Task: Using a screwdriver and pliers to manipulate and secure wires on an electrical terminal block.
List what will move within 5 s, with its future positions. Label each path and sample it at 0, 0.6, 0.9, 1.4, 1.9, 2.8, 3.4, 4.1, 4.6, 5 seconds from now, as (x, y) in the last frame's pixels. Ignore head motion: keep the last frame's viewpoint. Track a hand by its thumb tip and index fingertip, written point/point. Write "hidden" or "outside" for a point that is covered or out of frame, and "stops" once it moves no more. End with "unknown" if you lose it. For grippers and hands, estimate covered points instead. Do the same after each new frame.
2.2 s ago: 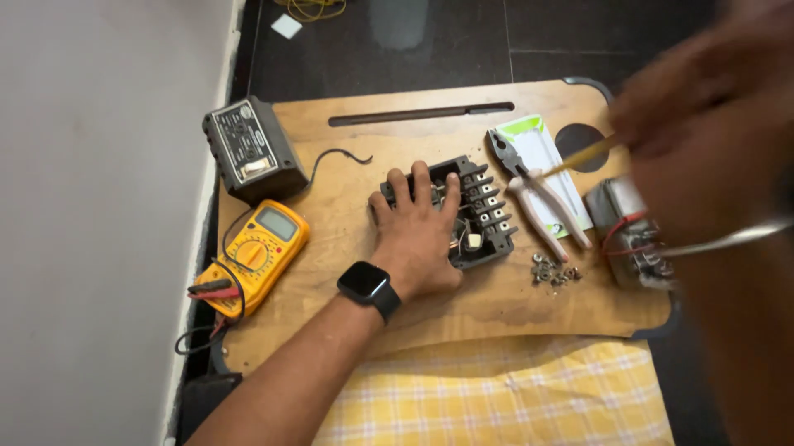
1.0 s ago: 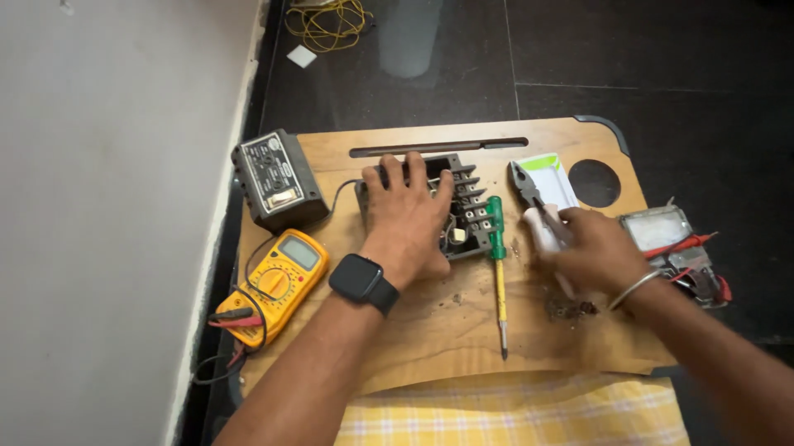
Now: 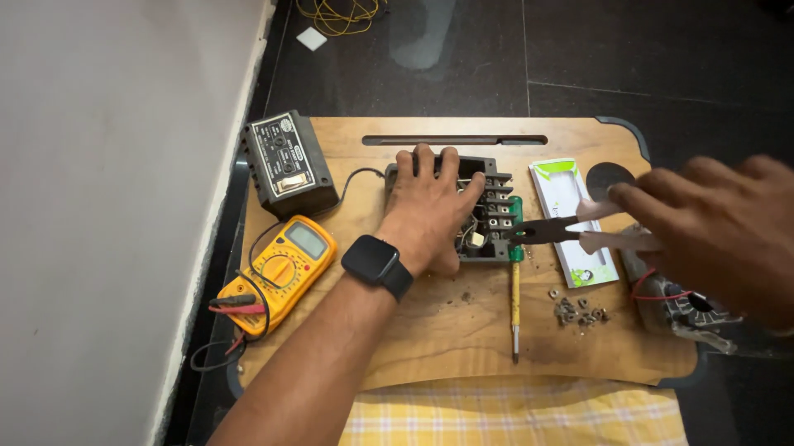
green screwdriver handle: (516, 223) (516, 223) (516, 223) (516, 223) (516, 223) (516, 223) (516, 223) (516, 223) (537, 223) (718, 113)
yellow-sleeved screwdriver shaft: (516, 307) (516, 307) (516, 307) (516, 307) (516, 307) (516, 307) (516, 307) (516, 307) (534, 304) (594, 215)
pliers with pale pink handles: (586, 228) (603, 201) hidden (679, 216) (639, 220) hidden (624, 225) (577, 220) (600, 212) (600, 212)
left hand: (440, 265)/(479, 171) (585, 232)/(566, 187) (587, 227)/(558, 182) (437, 283)/(449, 153) stops
right hand: (645, 262)/(627, 196) (611, 247)/(602, 161) (614, 160)/(639, 76) (635, 153)/(625, 188) (625, 160)/(616, 181) (575, 163)/(583, 171) (635, 167)/(650, 166) (515, 189)/(559, 168) (526, 219)/(537, 213) (657, 106)/(636, 126)

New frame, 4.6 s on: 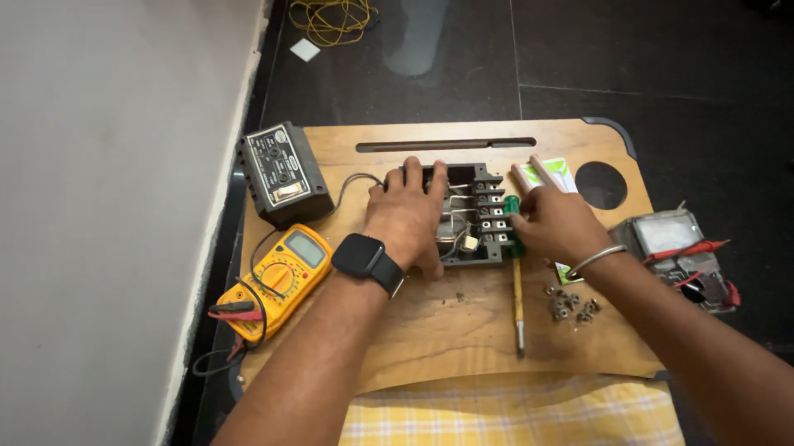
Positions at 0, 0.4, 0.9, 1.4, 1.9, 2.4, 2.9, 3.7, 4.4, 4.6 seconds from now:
green screwdriver handle: (514, 225) (611, 138) (660, 112) (633, 153) (633, 150) hidden hidden hidden (630, 154) (620, 155)
yellow-sleeved screwdriver shaft: (519, 304) (552, 220) (578, 174) (558, 194) (562, 194) (532, 153) (501, 146) hidden (585, 168) (580, 165)
left hand: (432, 281)/(438, 160) (433, 281)/(437, 157) (429, 281)/(434, 159) (431, 282)/(436, 159) (435, 281)/(435, 159) (437, 276)/(439, 157) (433, 274)/(437, 158) (438, 282)/(439, 162) (448, 286)/(441, 162) (449, 288)/(441, 163)
right hand: (517, 219)/(528, 213) (636, 105)/(616, 125) (668, 82)/(612, 155) (630, 130)/(584, 196) (602, 115)/(590, 170) (586, 122)/(606, 188) (573, 128)/(614, 178) (676, 96)/(654, 149) (689, 105)/(684, 162) (681, 112)/(681, 169)

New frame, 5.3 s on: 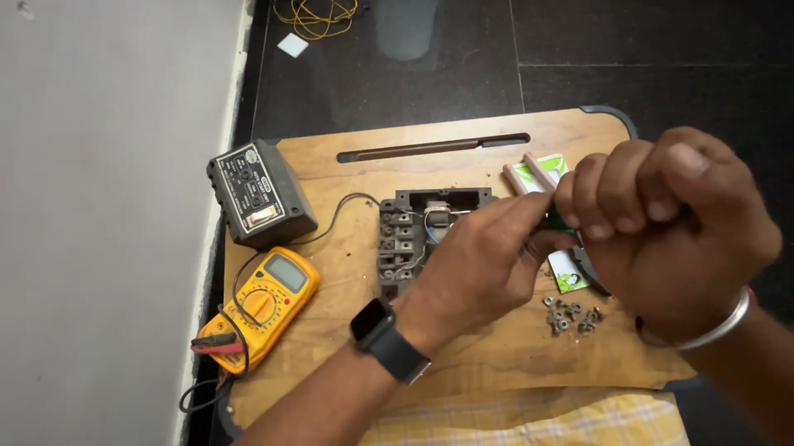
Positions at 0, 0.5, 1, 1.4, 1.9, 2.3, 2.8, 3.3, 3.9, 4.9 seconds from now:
green screwdriver handle: (558, 218) (564, 200) (512, 85) (452, 85) (473, 147) (499, 145) (462, 120) (437, 203) (442, 234) (428, 174)
yellow-sleeved screwdriver shaft: hidden hidden hidden (475, 200) (441, 250) (415, 267) (451, 211) (419, 136) (397, 122) (392, 123)
pliers with pale pink handles: (562, 228) (562, 228) (562, 228) (580, 231) (619, 194) (615, 176) (578, 176) (518, 195) (499, 230) (506, 211)
left hand: (573, 249)/(568, 203) (561, 209)/(545, 210) (502, 147)/(500, 138) (455, 133)/(478, 136) (465, 188)/(461, 145) (479, 194)/(485, 168) (441, 168)/(482, 148) (460, 158)/(446, 170) (429, 135)/(427, 165) (420, 126)/(412, 135)
right hand: (690, 144)/(675, 218) (733, 135)/(712, 220) (557, 186)/(568, 179) (542, 226)/(573, 202) (615, 147)/(608, 156) (642, 133)/(632, 138) (633, 109)/(613, 135) (545, 162)/(536, 167) (538, 277)/(536, 222) (521, 233)/(506, 288)

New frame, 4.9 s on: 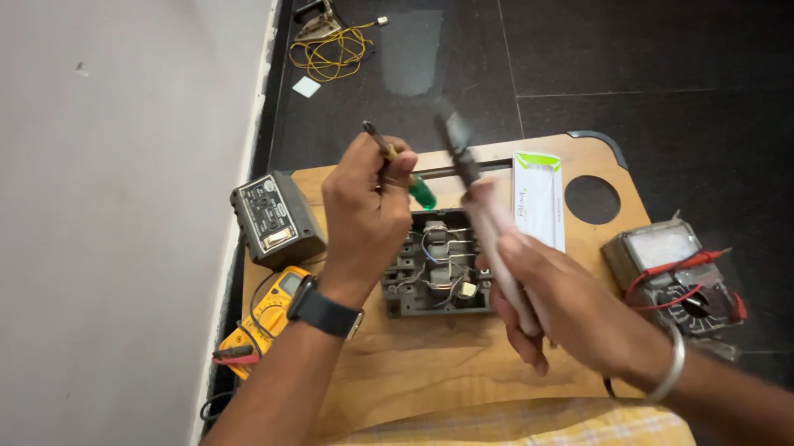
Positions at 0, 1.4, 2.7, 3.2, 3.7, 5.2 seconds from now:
green screwdriver handle: (422, 192) (427, 205) (447, 158) stops
yellow-sleeved screwdriver shaft: (388, 150) (395, 161) (365, 160) (351, 167) (328, 148) (498, 189)
pliers with pale pink handles: (488, 221) (527, 193) (513, 170) (539, 178) (536, 214) (542, 278)
left hand: (412, 151)/(406, 159) (419, 158)/(416, 166) (370, 140)/(381, 161) (353, 141)/(367, 177) (333, 132)/(356, 168) (451, 309)/(429, 280)
right hand: (507, 242)/(498, 294) (517, 251)/(494, 269) (540, 197)/(524, 237) (537, 202)/(576, 220) (539, 245)/(578, 241) (525, 209)/(544, 219)

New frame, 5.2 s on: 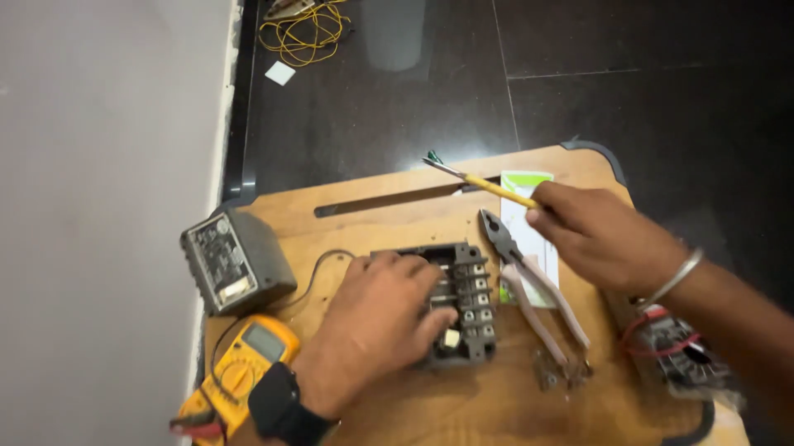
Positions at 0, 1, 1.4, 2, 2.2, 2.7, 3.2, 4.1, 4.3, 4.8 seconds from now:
green screwdriver handle: (434, 156) (434, 156) (560, 187) (535, 170) (521, 161) (554, 145) (616, 106) (521, 179) (519, 183) (487, 169)
yellow-sleeved screwdriver shaft: (499, 191) (512, 208) (517, 210) (475, 241) (451, 178) (498, 157) (528, 173) (577, 199) (567, 213) (547, 227)
left hand: (448, 310)/(428, 280) (510, 413)/(444, 365) (498, 401)/(438, 363) (507, 399)/(439, 367) (523, 385)/(447, 356) (450, 160)/(402, 170) (497, 197)/(479, 190) (501, 224)/(495, 204) (498, 222)/(497, 195) (477, 197)/(474, 177)
right hand: (525, 212)/(544, 221) (533, 207)/(542, 205) (545, 215)/(524, 204) (502, 249)/(495, 242) (484, 212)/(474, 189) (501, 194)/(501, 155) (531, 208)/(532, 180) (585, 213)/(566, 218) (564, 230)/(548, 235) (560, 240)/(545, 238)

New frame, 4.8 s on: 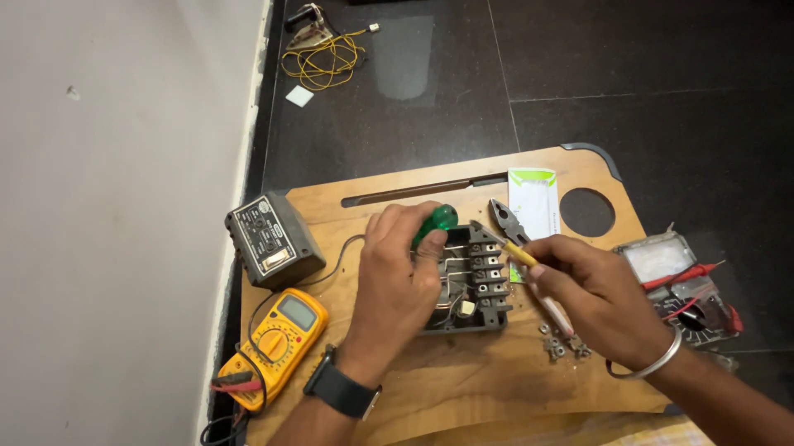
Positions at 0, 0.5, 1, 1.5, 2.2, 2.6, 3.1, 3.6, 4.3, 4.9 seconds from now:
green screwdriver handle: (435, 223) (448, 254) (438, 254) (424, 227) (437, 234) (461, 254) (466, 269) (463, 263) (439, 249) (463, 264)
yellow-sleeved screwdriver shaft: (521, 255) (505, 270) (506, 270) (518, 241) (514, 241) (506, 257) (502, 267) (507, 260) (492, 249) (500, 272)
left hand: (444, 233)/(441, 211) (490, 254)/(489, 262) (480, 245)/(481, 247) (443, 245)/(427, 206) (432, 244)/(434, 228) (452, 261)/(455, 241) (452, 277)/(450, 273) (452, 264)/(443, 268) (434, 248)/(419, 253) (464, 272)/(444, 268)
right hand: (534, 268)/(520, 266) (511, 281)/(498, 262) (516, 278)/(507, 292) (543, 259)/(535, 246) (542, 255)/(538, 239) (532, 269)/(525, 252) (523, 271)/(523, 255) (535, 272)/(526, 249) (550, 256)/(545, 251) (533, 292)/(522, 275)

